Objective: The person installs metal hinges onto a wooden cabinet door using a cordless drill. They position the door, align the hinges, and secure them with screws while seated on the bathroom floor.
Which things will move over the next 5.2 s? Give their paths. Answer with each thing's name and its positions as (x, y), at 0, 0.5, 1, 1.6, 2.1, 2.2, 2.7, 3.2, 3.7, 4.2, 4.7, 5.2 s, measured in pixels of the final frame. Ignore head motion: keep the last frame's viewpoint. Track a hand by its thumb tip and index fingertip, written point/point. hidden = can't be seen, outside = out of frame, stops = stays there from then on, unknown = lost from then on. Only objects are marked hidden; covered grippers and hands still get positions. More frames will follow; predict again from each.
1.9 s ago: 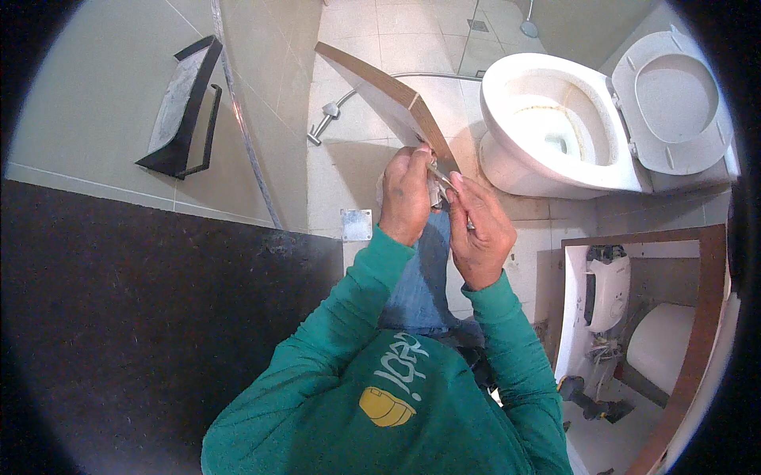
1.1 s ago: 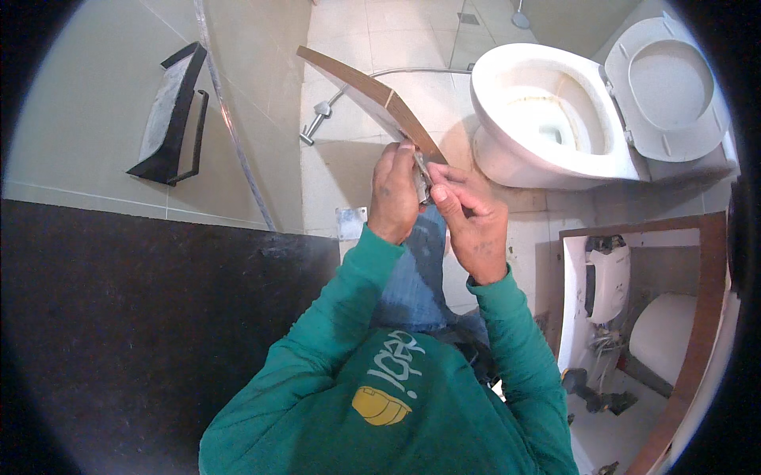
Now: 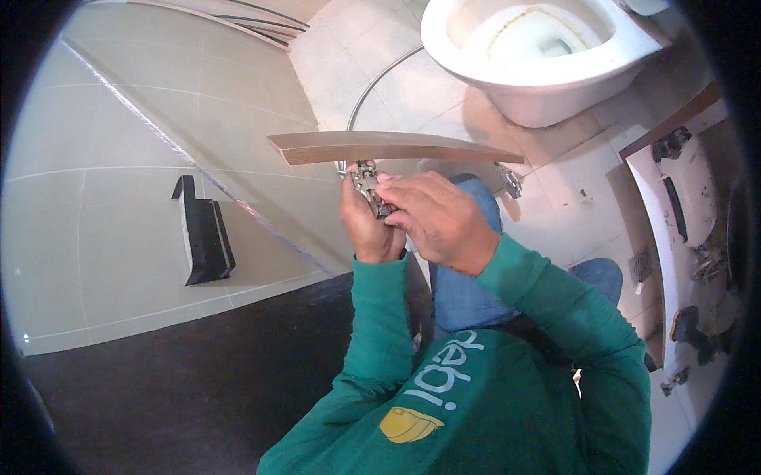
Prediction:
wooden cabinet door: (386, 147) (379, 141) (371, 127) (376, 120) (381, 122) (382, 121) (383, 121) (382, 127) (379, 134) stops
metal hinge mounting plate: (372, 190) (379, 180) (382, 167) (377, 161) (389, 166) (392, 166) (393, 164) (386, 160) (372, 173) stops
left hand: (343, 170)/(364, 161) (348, 159)/(372, 154) (369, 149)/(383, 154) (364, 141)/(377, 142) (382, 136)/(380, 134) (384, 136)/(384, 132) (383, 139)/(386, 132) (373, 143)/(373, 140) (359, 150)/(364, 149) (355, 137)/(364, 152) stops
right hand: (396, 222)/(386, 188) (400, 208)/(397, 189) (400, 187)/(397, 168) (390, 174)/(391, 153) (400, 181)/(400, 155) (402, 182)/(402, 154) (406, 184)/(399, 157) (402, 149)/(393, 169) (375, 160)/(377, 178) (378, 153)/(373, 176) (378, 155)/(367, 187) (376, 164)/(359, 192)

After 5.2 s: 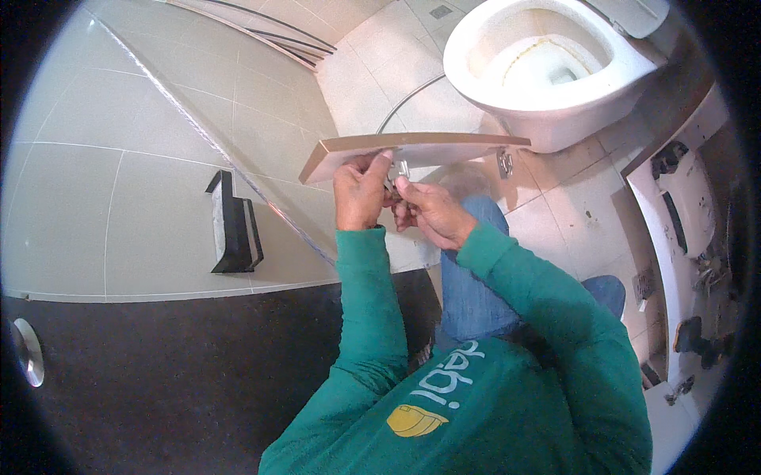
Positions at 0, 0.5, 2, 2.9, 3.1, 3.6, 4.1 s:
wooden cabinet door: (407, 152) (407, 154) (485, 141) (473, 128) (474, 134) (499, 137) (504, 141)
metal hinge mounting plate: (398, 182) (393, 182) (553, 168) (584, 150) (593, 152) (601, 133) (594, 132)
left hand: (387, 152)/(390, 161) (387, 155)/(387, 162) (526, 136)/(489, 106) (533, 111)/(507, 81) (529, 111)/(504, 80) (527, 112)/(498, 83) (526, 116)/(488, 76)
right hand: (401, 176)/(384, 201) (397, 171)/(380, 203) (524, 185)/(580, 132) (567, 170)/(586, 129) (584, 174)/(587, 128) (601, 144)/(598, 125) (596, 144)/(594, 127)

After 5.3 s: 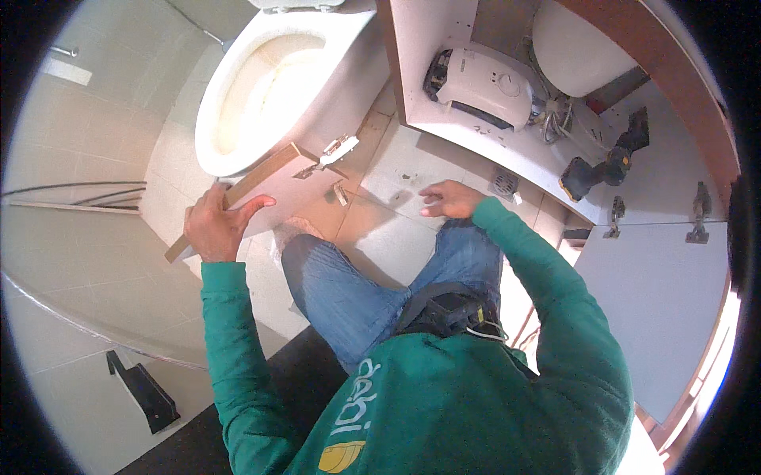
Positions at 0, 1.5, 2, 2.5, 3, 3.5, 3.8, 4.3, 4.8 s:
wooden cabinet door: (271, 198) (305, 196) (287, 204) (293, 207) (287, 214) (291, 214) (288, 208) (279, 209) (259, 224)
metal hinge mounting plate: (340, 147) (396, 57) (425, 83) (421, 83) (398, 74) (438, 113) (401, 87) (374, 89) (325, 89)
left hand: (271, 200)/(226, 201) (239, 197)/(164, 244) (253, 187)/(179, 219) (257, 181)/(175, 233) (255, 176)/(179, 232) (260, 173)/(188, 213) (261, 166)/(184, 218) (268, 164)/(188, 215) (280, 177)/(206, 188)
right hand: (424, 215)/(425, 193) (480, 158)/(481, 155) (456, 139)/(449, 128) (445, 136)/(442, 122) (429, 95)/(425, 78) (375, 56)/(378, 36) (360, 49)/(374, 23) (351, 42)/(358, 11) (363, 51)/(377, 14)

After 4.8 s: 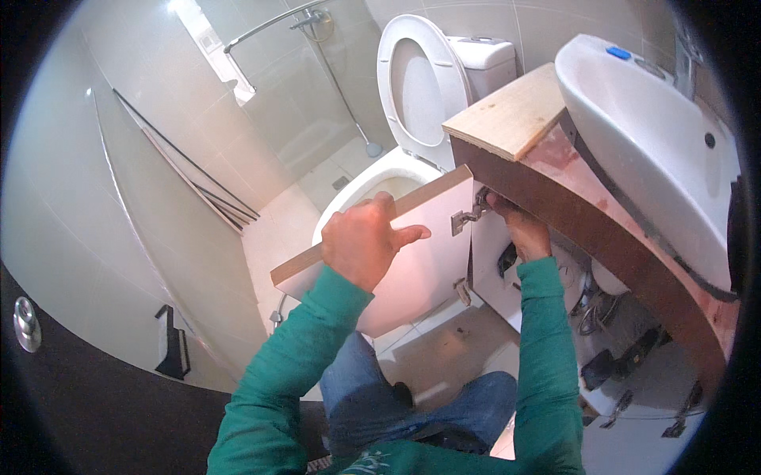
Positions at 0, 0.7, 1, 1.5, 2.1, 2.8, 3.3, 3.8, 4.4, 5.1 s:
wooden cabinet door: (398, 259) (397, 255) (393, 255) (396, 250) (402, 259) (402, 266) (397, 264) (414, 256) (416, 255) (430, 260)
grey and yellow cordless drill: (621, 361) (621, 361) (621, 361) (621, 361) (621, 361) (621, 361) (621, 361) (631, 336) (612, 358) (589, 299)
metal hinge mounting plate: (483, 199) (501, 202) (504, 204) (497, 210) (489, 197) (490, 193) (489, 181) stops
left hand: (429, 238)/(381, 220) (434, 235)/(393, 222) (433, 237)/(395, 224) (426, 236)/(388, 222) (429, 230)/(381, 218) (429, 229)/(379, 216) (400, 218)/(358, 206) (416, 210)/(369, 209) (429, 217)/(376, 213) (432, 210)/(390, 209)
right hand: (487, 199)/(500, 180) (499, 200)/(512, 182) (499, 201)/(510, 185) (496, 200)/(507, 184) (487, 194)/(501, 180) (508, 191)/(512, 185) (587, 340)/(603, 344) (615, 330)/(630, 338) (613, 353)/(611, 351) (563, 302)/(559, 294)

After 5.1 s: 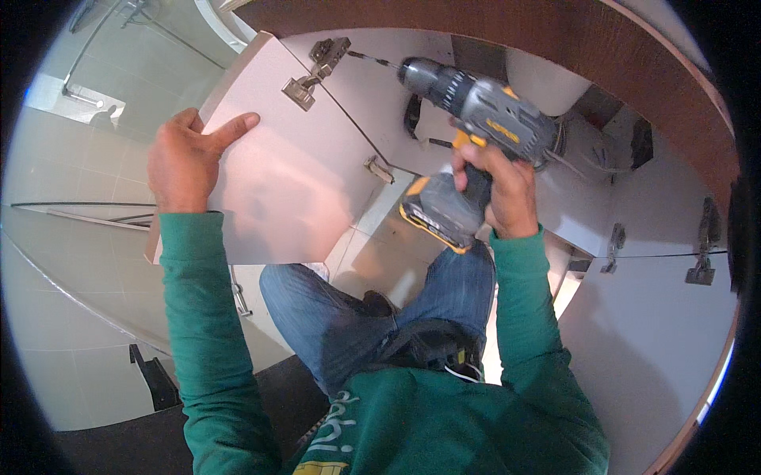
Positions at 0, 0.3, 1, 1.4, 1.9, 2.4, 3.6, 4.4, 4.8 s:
grey and yellow cordless drill: (476, 137) (447, 124) (434, 125) (430, 125) (423, 127) (425, 126) (431, 114) (431, 105) (423, 84)
left hand: (249, 118)/(211, 143) (248, 122)/(205, 146) (246, 124)/(201, 146) (243, 126)/(205, 141) (251, 120)/(198, 154) (243, 124)/(205, 136) (245, 122)/(204, 137) (252, 120)/(212, 135) (254, 119)/(209, 146)
right hand: (468, 150)/(462, 141) (443, 129)/(432, 118) (436, 136)/(423, 115) (438, 135)/(424, 113) (430, 138)/(418, 123) (434, 137)/(419, 120) (436, 119)/(423, 114) (437, 114)/(427, 98) (446, 103)/(438, 82)

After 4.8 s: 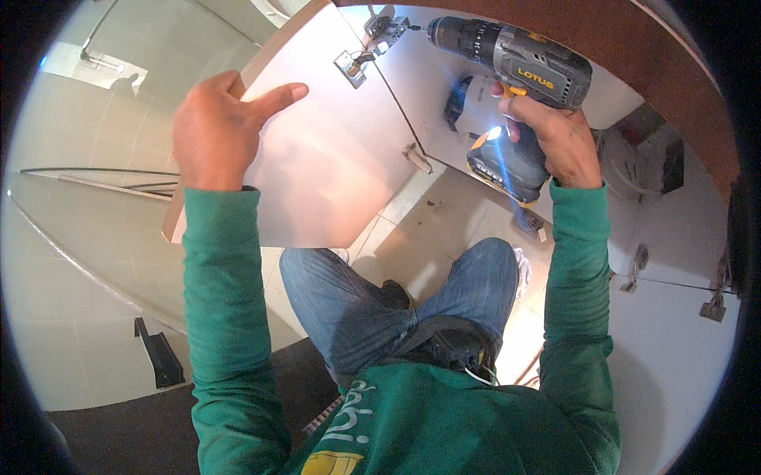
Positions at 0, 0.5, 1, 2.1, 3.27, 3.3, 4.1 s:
wooden cabinet door: (309, 148) (311, 145) (307, 147) (321, 174) (363, 195) (365, 197) (355, 167)
grey and yellow cordless drill: (518, 90) (520, 86) (522, 80) (521, 83) (527, 143) (538, 155) (629, 183)
left hand: (294, 94)/(240, 119) (299, 94)/(245, 120) (317, 89)/(264, 107) (329, 92)/(295, 90) (345, 159)/(319, 140) (343, 161)/(318, 142) (356, 135)/(333, 118)
right hand: (508, 104)/(498, 81) (507, 93)/(494, 78) (514, 92)/(506, 76) (517, 97)/(509, 80) (517, 155)/(527, 140) (519, 166)/(530, 150) (616, 177)/(628, 178)

